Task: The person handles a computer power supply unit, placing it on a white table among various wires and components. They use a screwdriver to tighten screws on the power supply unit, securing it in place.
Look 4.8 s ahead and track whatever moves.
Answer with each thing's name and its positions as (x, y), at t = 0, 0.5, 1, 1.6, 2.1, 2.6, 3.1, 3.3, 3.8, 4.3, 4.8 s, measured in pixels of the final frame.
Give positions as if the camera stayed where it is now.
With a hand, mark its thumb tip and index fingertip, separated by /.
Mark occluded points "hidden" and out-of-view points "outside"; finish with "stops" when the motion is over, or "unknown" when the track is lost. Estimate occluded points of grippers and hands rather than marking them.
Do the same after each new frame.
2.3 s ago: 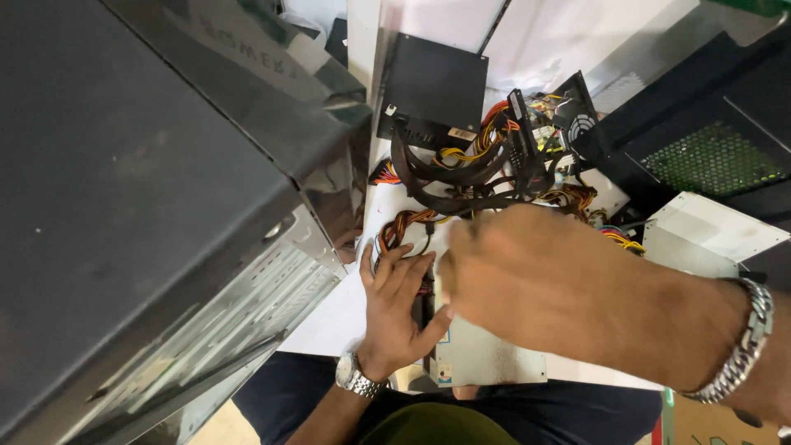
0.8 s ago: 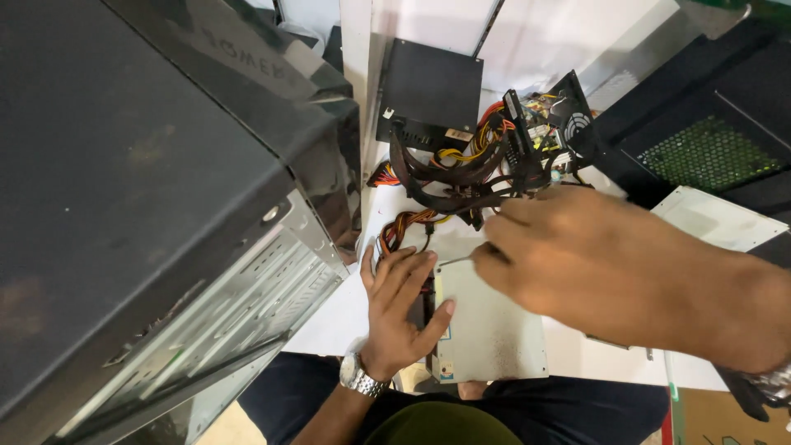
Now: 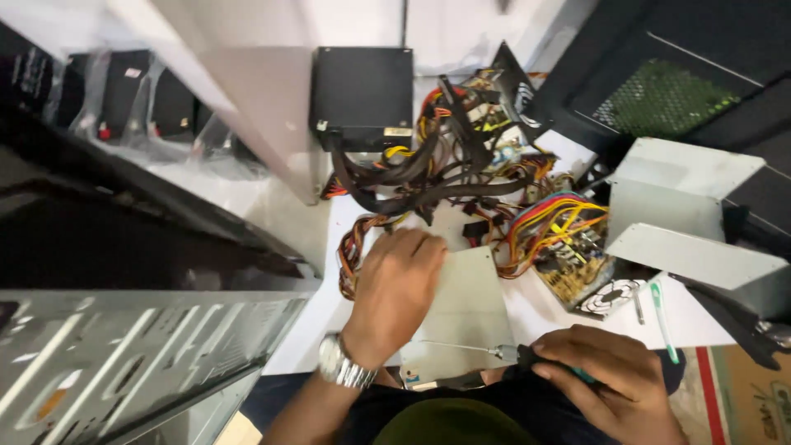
green-handled screwdriver: (519, 355) (548, 372) (540, 372) (604, 333) (628, 361) (509, 374) (500, 385) (488, 405) (452, 398) (450, 386) (437, 395)
left hand: (440, 250)/(437, 259) (556, 161)/(554, 172) (543, 169)/(540, 178) (430, 410)/(392, 280) (446, 372)/(407, 261) (444, 374)/(409, 269) (440, 373)/(404, 274) (442, 381)/(411, 278) (444, 398)/(427, 291) (424, 401)/(461, 392) (418, 428)/(445, 388)
right hand: (538, 372)/(534, 353) (563, 387)/(563, 372) (551, 386)/(553, 368) (610, 343)/(652, 315) (674, 372)/(685, 331) (541, 405)/(567, 359) (502, 414)/(515, 361) (472, 408)/(501, 400) (461, 433)/(458, 401) (484, 424)/(453, 350) (493, 428)/(486, 400)

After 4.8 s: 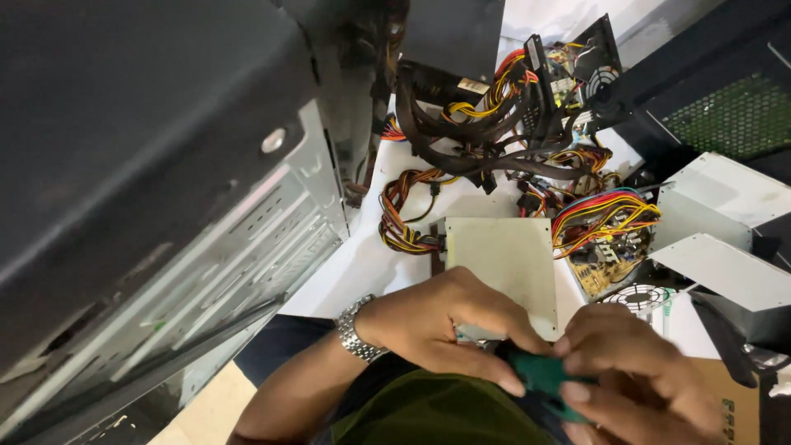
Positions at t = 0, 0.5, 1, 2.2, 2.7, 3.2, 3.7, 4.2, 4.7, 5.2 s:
green-handled screwdriver: (522, 366) (530, 366) (518, 363) (523, 362) (516, 365) (518, 361) (515, 360) (514, 370) (516, 360) (524, 342)
left hand: (510, 396)/(540, 360) (533, 410)/(556, 346) (536, 398)/(540, 354) (546, 398)/(534, 353) (523, 401)/(526, 374) (524, 396)/(539, 351) (514, 390)/(527, 345) (513, 407)/(517, 359) (516, 388)/(529, 341) (521, 368)/(535, 329)
right hand: (571, 406)/(577, 378) (556, 420)/(596, 366) (561, 439)/(565, 359) (561, 421)/(572, 348) (565, 414)/(562, 369) (550, 418)/(558, 367) (567, 408)/(556, 365) (520, 426)/(550, 384) (544, 420)/(559, 363) (532, 381)/(545, 337)

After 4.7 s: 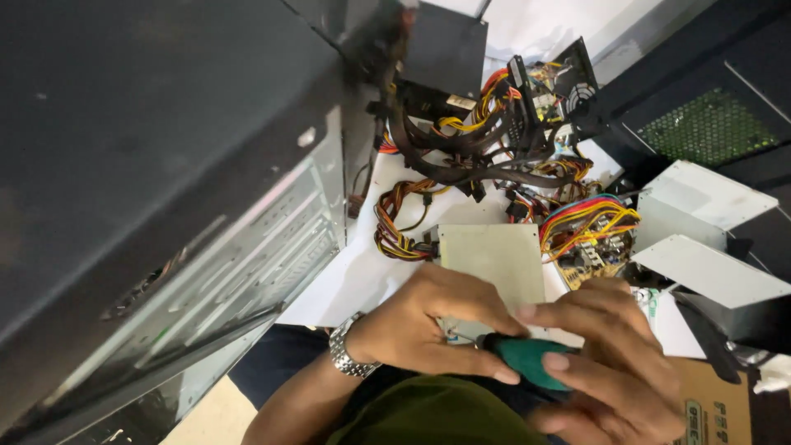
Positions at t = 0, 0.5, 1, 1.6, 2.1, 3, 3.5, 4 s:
green-handled screwdriver: (512, 352) (519, 336) (512, 313) (475, 274) (484, 273) (604, 291) (657, 275) (637, 315)
closed gray power supply unit: (491, 269) (491, 269) (491, 269) (491, 269) (491, 269) (491, 269) (501, 289) (498, 284)
left hand: (513, 379)/(523, 335) (516, 360)/(529, 324) (519, 346)/(513, 317) (487, 292)/(479, 270) (494, 291)/(490, 272) (610, 318)/(618, 275) (528, 368)/(520, 236) (492, 373)/(532, 238)
right hand: (540, 407)/(551, 351) (527, 373)/(537, 329) (563, 354)/(612, 312) (451, 339)/(455, 333) (621, 177)/(626, 187) (629, 310)/(656, 241) (678, 282)/(745, 258) (643, 329)/(692, 340)

